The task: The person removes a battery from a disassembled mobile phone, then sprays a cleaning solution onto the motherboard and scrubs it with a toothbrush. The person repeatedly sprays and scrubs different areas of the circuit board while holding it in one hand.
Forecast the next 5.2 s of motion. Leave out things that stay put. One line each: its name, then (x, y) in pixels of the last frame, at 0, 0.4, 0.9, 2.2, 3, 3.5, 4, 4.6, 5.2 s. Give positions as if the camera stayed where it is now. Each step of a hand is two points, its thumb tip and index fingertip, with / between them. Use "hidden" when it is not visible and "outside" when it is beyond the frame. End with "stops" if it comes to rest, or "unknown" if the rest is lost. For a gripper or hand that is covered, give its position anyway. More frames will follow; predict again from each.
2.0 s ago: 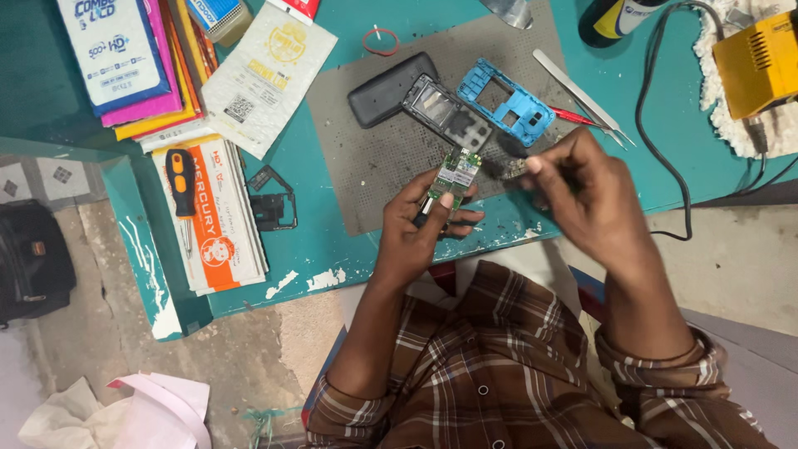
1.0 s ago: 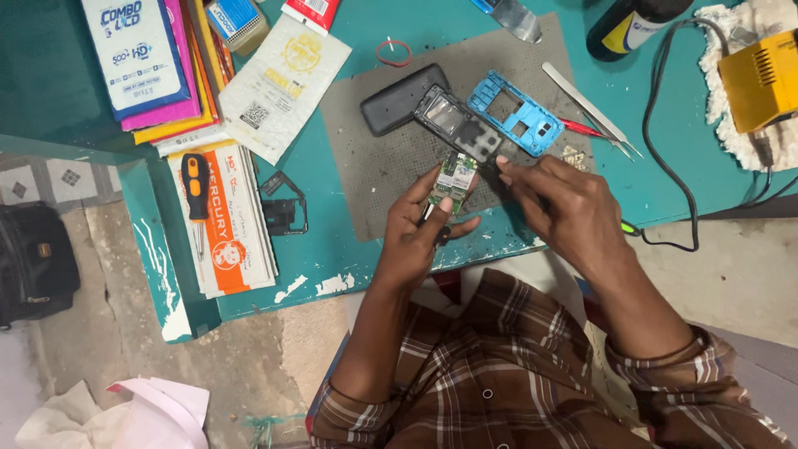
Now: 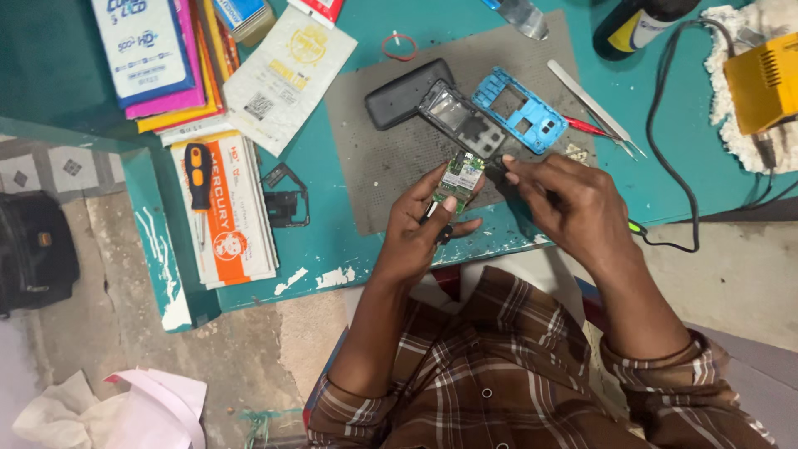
green phone circuit board with LCD screen: (458, 186) (455, 185) (452, 183) (456, 184) (460, 181) (457, 182) (446, 174) stops
green and black toothbrush: (565, 198) (555, 201) (561, 197) (533, 189) (547, 219) (548, 216) (540, 215) (515, 227) (524, 206)
left hand: (452, 199)/(454, 163) (449, 198)/(450, 161) (449, 198)/(447, 161) (454, 192)/(453, 153) (458, 194)/(455, 154) (461, 216)/(455, 158) (444, 201)/(442, 150) (431, 205)/(439, 149) (435, 206)/(444, 152)
right hand: (519, 187)/(508, 165) (510, 189)/(499, 169) (510, 188)/(501, 164) (484, 181)/(474, 161) (486, 205)/(476, 185) (479, 203)/(470, 186) (477, 212)/(467, 189) (459, 218)/(453, 202) (476, 190)/(469, 168)

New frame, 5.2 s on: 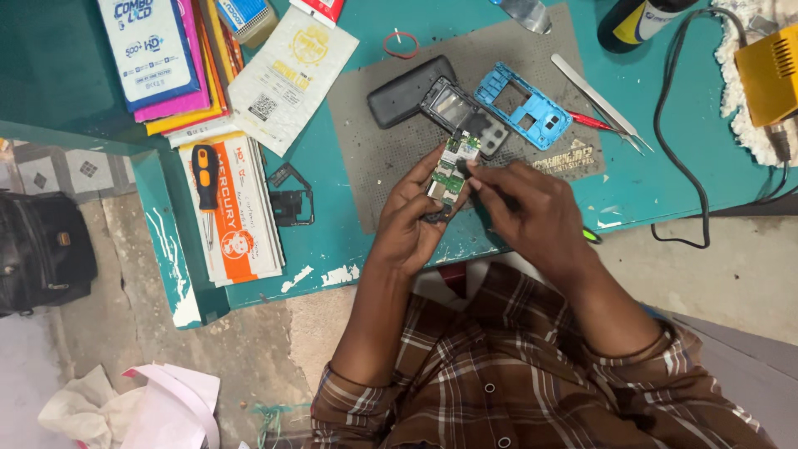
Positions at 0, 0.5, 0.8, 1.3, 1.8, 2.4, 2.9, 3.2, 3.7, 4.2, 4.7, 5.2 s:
green phone circuit board with LCD screen: (453, 170) (461, 176) (460, 170) (464, 170) (465, 174) (452, 172) (438, 168) (473, 186) (466, 172) (447, 178) (443, 174) (433, 173)
green and black toothbrush: (529, 202) (538, 179) (551, 182) (571, 181) (549, 167) (561, 170) (613, 109) (624, 98) stops
left hand: (441, 203)/(449, 148) (461, 187)/(462, 154) (457, 183)/(458, 149) (460, 186)/(460, 151) (462, 188)/(463, 154) (452, 184)/(454, 147) (417, 166)/(437, 138) (474, 213)/(468, 160) (463, 202)/(409, 144) (452, 195)/(442, 152) (447, 188)/(441, 150) (438, 189)/(426, 153)
right hand: (480, 187)/(473, 164) (493, 166)/(489, 146) (507, 171)/(504, 150) (510, 164)/(509, 154) (504, 146)/(503, 134) (516, 151)/(510, 134) (590, 107)/(589, 79) (513, 172)/(498, 144) (495, 181)/(500, 150) (493, 184)/(482, 178) (475, 224)/(474, 208) (467, 224)/(465, 211)

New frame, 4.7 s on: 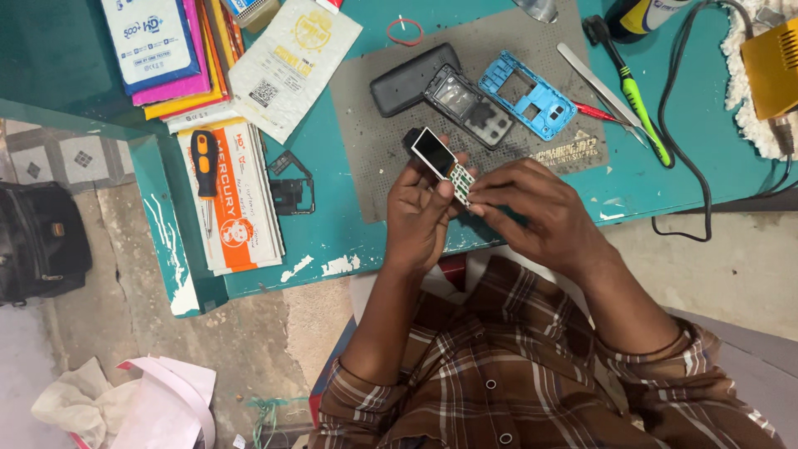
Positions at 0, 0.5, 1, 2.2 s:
green phone circuit board with LCD screen: (444, 166) (434, 165) (423, 169) (437, 158)
small red screwdriver: (601, 115) (601, 115) hidden (565, 90)
left hand: (448, 180)/(443, 142) (439, 181)/(427, 145) (421, 184)/(414, 144) (434, 170)/(433, 137)
right hand: (476, 216)/(475, 200) (468, 217)/(466, 203) (554, 135)/(575, 119) (573, 129)/(585, 120)

